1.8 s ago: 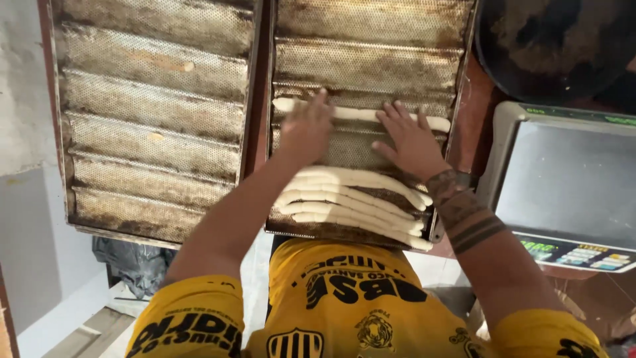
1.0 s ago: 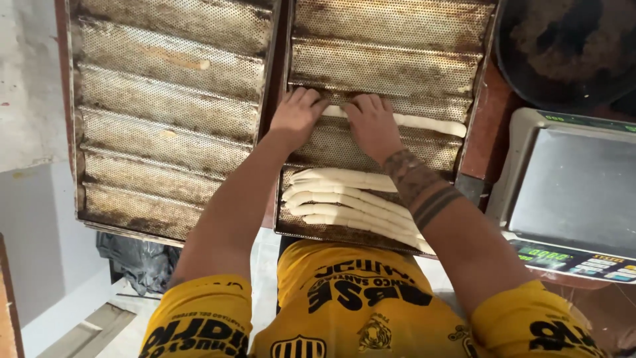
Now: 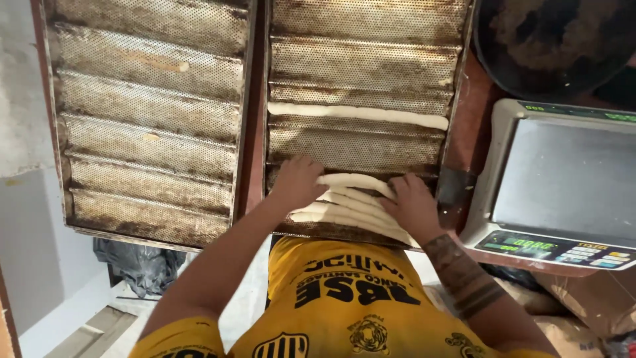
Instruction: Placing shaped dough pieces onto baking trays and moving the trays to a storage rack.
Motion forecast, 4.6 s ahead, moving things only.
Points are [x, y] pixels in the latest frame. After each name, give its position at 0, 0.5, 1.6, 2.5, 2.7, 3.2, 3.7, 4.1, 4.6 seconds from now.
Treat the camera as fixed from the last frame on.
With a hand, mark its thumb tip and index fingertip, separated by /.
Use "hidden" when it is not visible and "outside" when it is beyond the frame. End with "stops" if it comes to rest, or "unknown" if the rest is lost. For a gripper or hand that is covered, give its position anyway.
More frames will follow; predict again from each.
long dough stick: [353, 180] [380, 192] [360, 68] [352, 72] [351, 69] [362, 67] stops
long dough stick: [340, 178] [340, 178] [340, 178] [340, 178] [340, 178] [340, 178] [340, 178] [340, 178] [348, 189]
left hand: [326, 189]/[319, 175] [370, 211]/[382, 185] [285, 63]/[300, 53] [365, 76]/[378, 68] [390, 90]/[392, 62] [282, 72]/[301, 52] [301, 80]/[293, 51] [302, 128]/[299, 122] [307, 198]/[302, 185]
right hand: [381, 200]/[393, 181] [398, 201]/[400, 188] [427, 76]/[428, 64] [428, 87]/[430, 65] [401, 98]/[427, 62] [353, 71]/[349, 55] [338, 87]/[344, 58] [379, 142]/[385, 139] [392, 204]/[402, 191]

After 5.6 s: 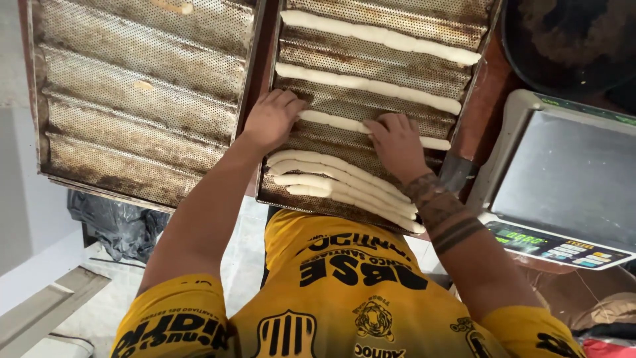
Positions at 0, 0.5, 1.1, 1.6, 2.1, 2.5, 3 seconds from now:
left hand: [301, 116]/[303, 108] [316, 138]/[305, 108] [372, 136]/[381, 123] [380, 135]/[384, 127] [387, 148]/[392, 123] [307, 174]/[300, 156] [319, 179]/[313, 168]
right hand: [371, 136]/[369, 122] [351, 149]/[368, 120] [441, 152]/[433, 138] [445, 140]/[446, 138] [406, 155]/[427, 132] [372, 191]/[386, 181] [368, 195]/[376, 177]

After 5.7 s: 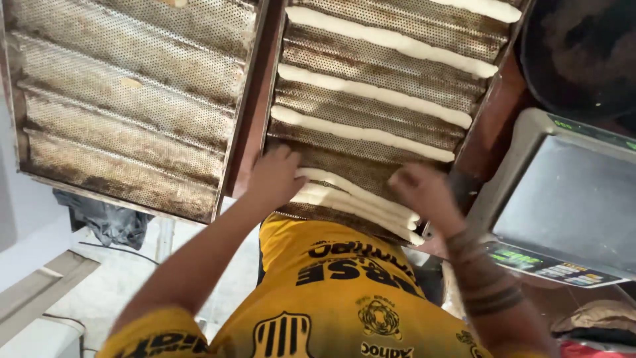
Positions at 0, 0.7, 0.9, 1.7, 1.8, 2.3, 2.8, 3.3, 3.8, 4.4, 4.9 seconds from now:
long dough stick: [345, 184] [373, 195] [389, 158] outside outside outside outside outside hidden hidden hidden
long dough stick: [348, 198] [348, 198] [348, 198] [348, 198] [348, 198] [348, 198] [348, 198] [348, 198] [348, 195] [369, 229] [370, 212]
left hand: [310, 182]/[298, 164] [356, 220]/[367, 201] [345, 159]/[346, 133] outside outside outside outside outside [306, 199]/[301, 178] [374, 250]/[379, 234] [331, 216]/[330, 196]
right hand: [386, 185]/[396, 176] [394, 220]/[400, 210] [420, 192]/[431, 176] outside outside outside outside outside [387, 213]/[398, 200] [372, 228]/[381, 206] [407, 235]/[414, 226]

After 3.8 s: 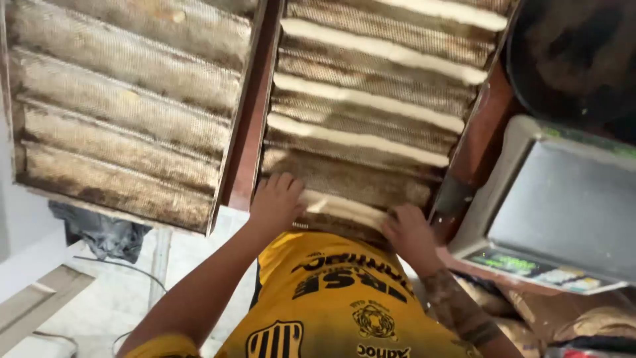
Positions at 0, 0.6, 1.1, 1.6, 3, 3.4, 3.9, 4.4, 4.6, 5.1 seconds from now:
long dough stick: [344, 206] [365, 241] [366, 223] [344, 191] stops
left hand: [301, 210]/[296, 189] [369, 261]/[374, 244] [326, 227]/[325, 207] [283, 182]/[286, 171] [302, 222]/[300, 203] [290, 226]/[290, 211] [291, 227]/[291, 208] [273, 209]/[276, 206] [275, 208]/[279, 206] [285, 232]/[284, 210]
right hand: [383, 224]/[394, 211] [368, 239]/[377, 216] [403, 246]/[410, 236] [398, 217]/[399, 200] [393, 242]/[405, 224] [398, 253]/[406, 236] [391, 248]/[392, 233] [390, 243]/[390, 230] [386, 242]/[388, 230] [387, 246]/[394, 233]

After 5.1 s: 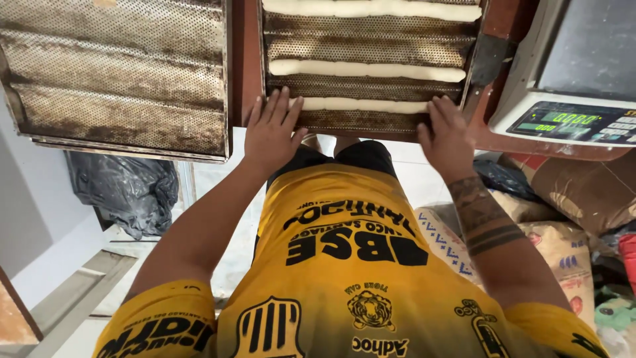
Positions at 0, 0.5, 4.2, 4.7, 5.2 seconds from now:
perforated metal baguette tray: [372, 8] [372, 8] outside outside outside
long dough stick: [372, 8] [372, 8] outside outside outside
long dough stick: [367, 70] [367, 70] outside outside outside
long dough stick: [360, 104] [357, 102] outside outside outside
left hand: [307, 126]/[302, 96] [306, 123]/[298, 94] outside outside outside
right hand: [423, 122]/[429, 102] [401, 129]/[417, 93] outside outside outside

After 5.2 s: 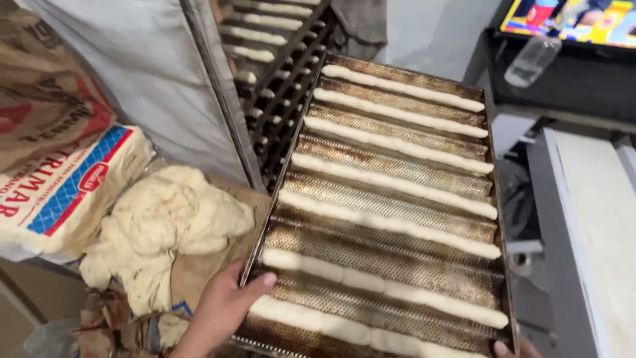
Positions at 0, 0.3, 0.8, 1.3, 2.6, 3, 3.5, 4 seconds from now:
perforated metal baguette tray: [392, 194] [386, 108] [380, 16] [361, 1] outside outside outside outside
long dough stick: [395, 184] [391, 96] [379, 8] outside outside outside outside outside
long dough stick: [399, 144] [394, 64] outside outside outside outside outside outside
long dough stick: [390, 223] [388, 129] [378, 28] [364, 10] outside outside outside outside
long dough stick: [400, 113] [394, 37] outside outside outside outside outside outside
long dough stick: [403, 87] [395, 16] outside outside hidden outside stops
long dough stick: [385, 286] [386, 183] [379, 62] [364, 37] outside [198, 8] [198, 8] [203, 11]
long dough stick: [368, 336] [379, 224] [378, 86] [360, 55] [214, 5] [199, 25] [199, 25] [199, 49]
stained grey cloth rack cover: [358, 25] [358, 25] [358, 25] [358, 25] [358, 25] [358, 25] outside outside
left hand: [272, 274]/[269, 273] [242, 167]/[262, 165] [279, 73]/[272, 67] [271, 34]/[266, 58] [264, 175]/[276, 177] [280, 172]/[284, 164] [317, 60]/[345, 16] [307, 23]/[314, 0]
right hand: [520, 336]/[515, 321] [493, 218]/[481, 220] [471, 79]/[465, 86] [453, 54]/[444, 58] [243, 22]/[275, 14] [294, 33]/[290, 28] outside outside

